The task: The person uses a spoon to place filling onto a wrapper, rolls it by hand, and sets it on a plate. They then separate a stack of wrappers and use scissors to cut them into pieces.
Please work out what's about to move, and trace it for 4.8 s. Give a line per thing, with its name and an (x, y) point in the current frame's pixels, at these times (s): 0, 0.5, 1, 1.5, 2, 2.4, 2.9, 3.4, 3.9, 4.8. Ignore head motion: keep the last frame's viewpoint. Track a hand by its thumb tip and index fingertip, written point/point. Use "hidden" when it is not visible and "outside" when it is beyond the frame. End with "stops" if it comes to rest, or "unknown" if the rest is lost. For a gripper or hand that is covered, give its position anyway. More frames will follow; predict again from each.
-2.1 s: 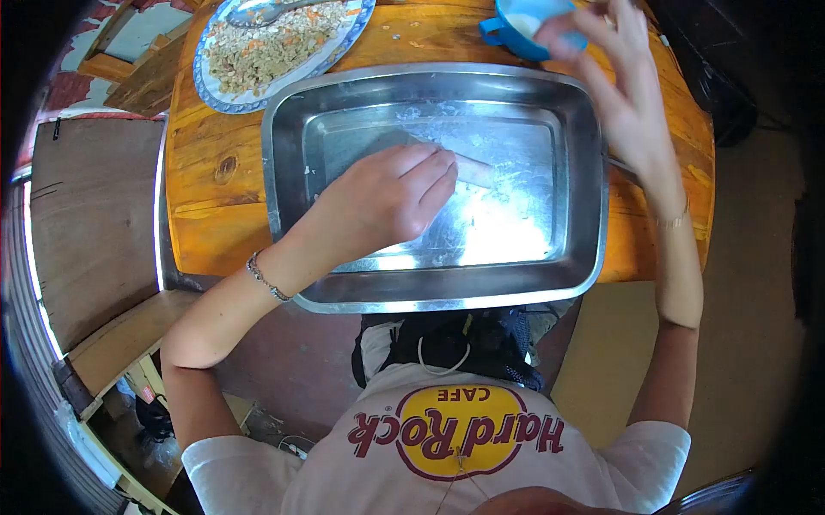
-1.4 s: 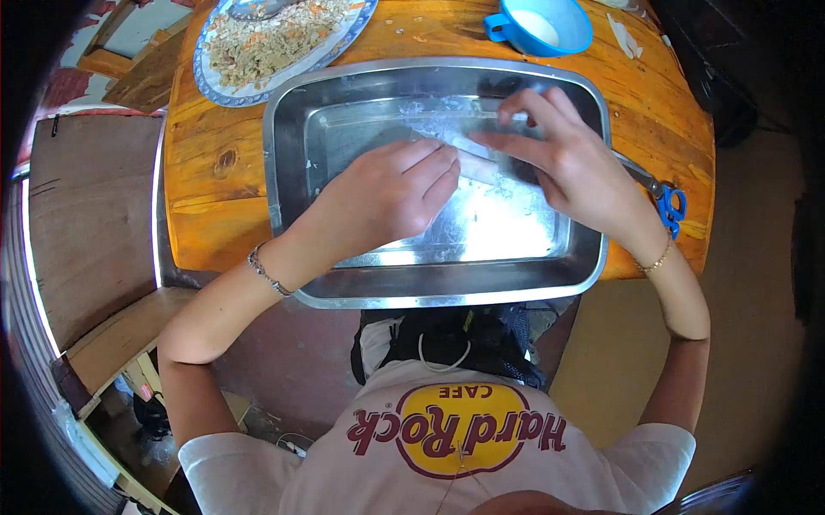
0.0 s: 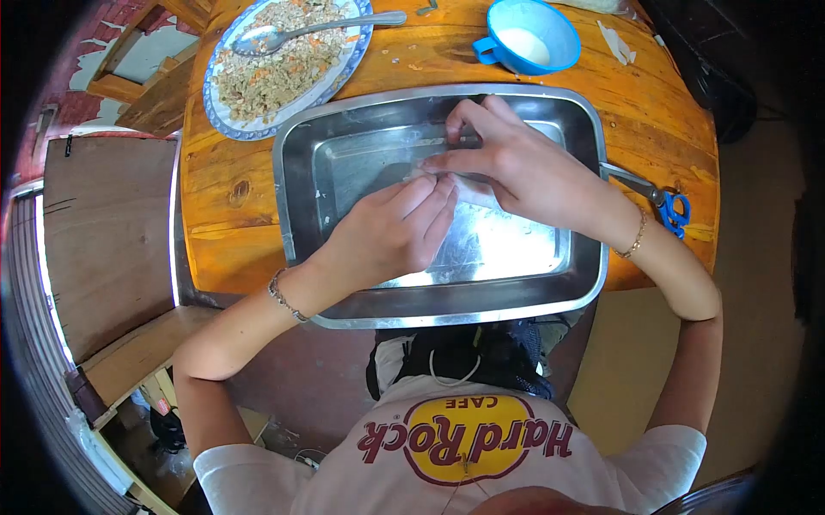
white spring roll: (462, 188) (459, 188) (462, 187) (461, 187) (462, 186) (461, 188) (463, 187) (462, 188) (465, 181) (462, 162)
left hand: (426, 217)/(450, 192) (426, 216)/(452, 190) (427, 215)/(453, 189) (428, 213)/(456, 189) (429, 214)/(454, 189) (427, 215)/(453, 189) (428, 216)/(454, 189) (429, 214)/(450, 189) (428, 201)/(449, 175) (439, 183)/(448, 156)
right hand: (486, 178)/(443, 163) (509, 179)/(466, 165) (553, 172)/(516, 147) (551, 48)/(544, 33) (509, 179)/(470, 169) (530, 180)/(484, 167) (535, 194)/(495, 171) (491, 213)/(492, 195) (490, 191)/(494, 181) (487, 179)/(470, 154)

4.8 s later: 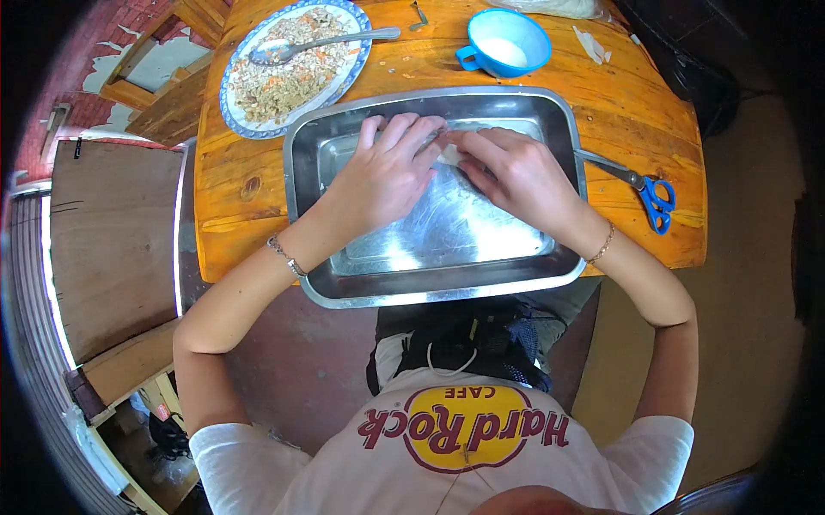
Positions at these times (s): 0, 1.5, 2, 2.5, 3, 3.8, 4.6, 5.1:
white spring roll: (449, 153) (456, 175) (483, 209) (475, 196) (430, 130) (453, 142) (465, 150) (462, 147)
left hand: (430, 173)/(437, 149) (435, 174)/(450, 165) (463, 210)/(479, 189) (454, 194)/(470, 173) (421, 138)/(432, 107) (445, 137)/(457, 117) (457, 144)/(467, 126) (457, 146)/(465, 125)
right hand: (472, 167)/(455, 144) (646, 209)/(649, 194) (519, 238)/(506, 194) (549, 199)/(546, 141) (469, 36)/(484, 42) (519, 199)/(485, 167) (527, 232)/(488, 180) (536, 218)/(500, 166)

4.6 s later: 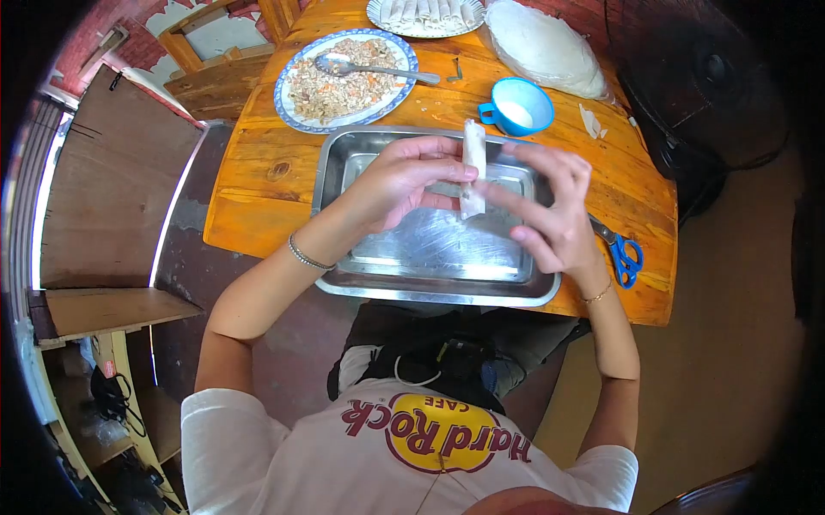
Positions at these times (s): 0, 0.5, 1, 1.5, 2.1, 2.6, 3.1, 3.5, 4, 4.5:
white spring roll: (473, 169) (471, 167) (481, 192) outside hidden hidden (463, 6) stops
left hand: (468, 167)/(476, 159) (467, 168)/(475, 158) (478, 198)/(484, 184) (402, 3)/outside (480, 0)/outside outside (321, 27)/(308, 35) (320, 105)/(314, 96) (302, 110)/(294, 95) (325, 117)/(317, 101)
right hand: (507, 239)/(485, 196) (516, 230)/(495, 188) (520, 196)/(504, 145) (635, 234)/(643, 211) (639, 218)/(642, 204) (641, 218)/(642, 206) (643, 221)/(652, 209) (644, 185)/(658, 169) (546, 60)/(548, 43) (523, 51)/(516, 32)

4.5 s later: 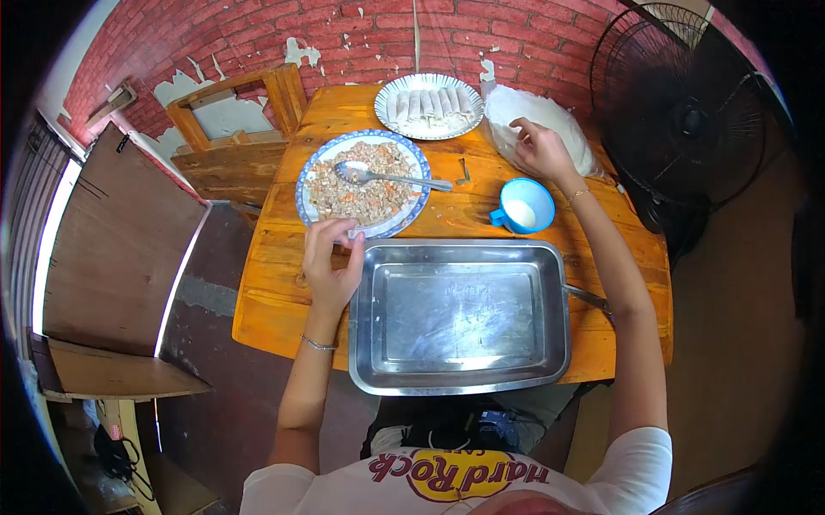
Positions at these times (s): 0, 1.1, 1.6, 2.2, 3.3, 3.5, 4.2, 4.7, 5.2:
thin stack of round white wrappers: (534, 126) (551, 280) (460, 334) (461, 339) (460, 322) stops
left hand: (357, 235)/(351, 222) (537, 320)/(530, 290) (440, 346)/(438, 333) (427, 346)/(428, 339) (521, 355)/(513, 349) (525, 356)/(519, 351) (514, 344)/(511, 339) (512, 375)/(512, 347) (504, 370)/(506, 353)
right hand: (521, 144)/(514, 126) (627, 217)/(627, 158) (472, 354)/(481, 324) (490, 345)/(507, 314) (577, 347)/(583, 329) (569, 345)/(576, 323) (523, 359)/(556, 314) (526, 355)/(552, 313) (523, 351)/(550, 314)

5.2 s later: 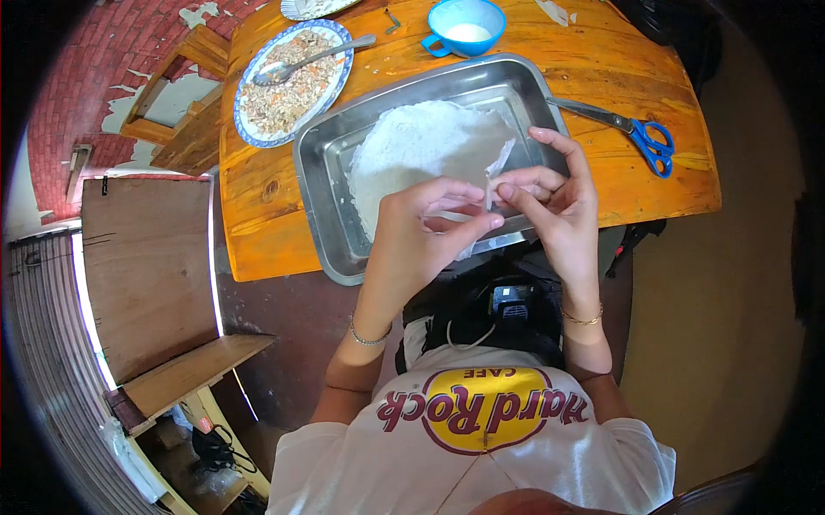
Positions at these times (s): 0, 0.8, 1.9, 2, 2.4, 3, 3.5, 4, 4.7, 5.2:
thin stack of round white wrappers: (425, 171) (423, 172) (408, 178) (405, 174) (421, 180) (419, 187) (425, 190) (425, 192) (427, 192) (432, 190)
left hand: (487, 220)/(483, 197) (455, 195)/(435, 154) (456, 185)/(443, 172) (459, 195)/(448, 178) (487, 210)/(486, 192) (491, 183)/(489, 174) (506, 196)/(503, 189) (509, 201)/(503, 195) (502, 203)/(501, 201) (511, 200)/(499, 202)
right hand: (505, 190)/(529, 133) (468, 211)/(503, 146) (481, 215)/(500, 150) (489, 192)/(512, 136) (502, 181)/(532, 137) (494, 198)/(528, 139) (517, 185)/(553, 140) (518, 186)/(551, 140) (516, 195)/(546, 150) (518, 191)/(553, 153)

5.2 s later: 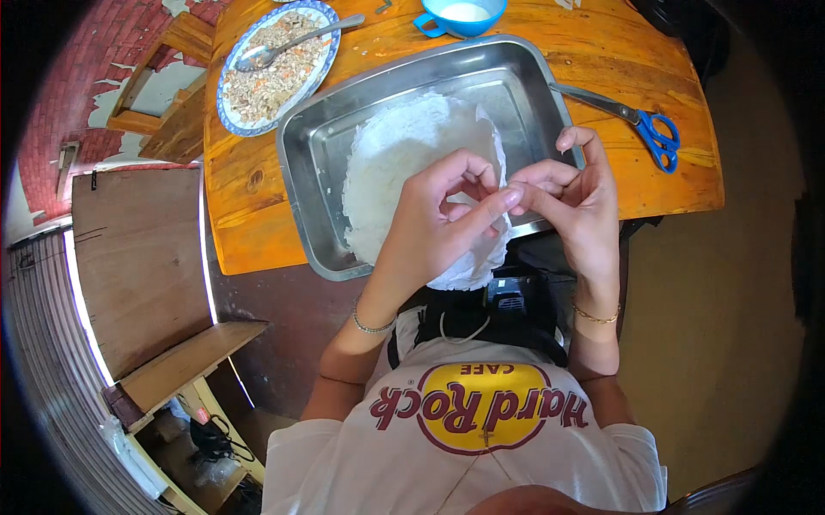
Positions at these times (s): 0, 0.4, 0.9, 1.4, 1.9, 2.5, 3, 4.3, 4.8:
thin stack of round white wrappers: (423, 183) (424, 183) (424, 183) (433, 179) (450, 154) (438, 159) (441, 158) (448, 140) (446, 155)
left hand: (510, 195)/(496, 196) (489, 192)/(480, 192) (486, 195)/(474, 192) (468, 173)/(461, 185) (454, 164)/(444, 176) (475, 187)/(460, 200) (461, 177)/(451, 195) (425, 155)/(413, 192) (482, 190)/(457, 206)
right hand: (518, 185)/(557, 144) (515, 189)/(556, 144) (506, 181)/(548, 128) (528, 166)/(569, 123) (547, 159)/(583, 115) (504, 187)/(534, 116) (510, 183)/(541, 113) (545, 170)/(563, 105) (504, 186)/(534, 115)

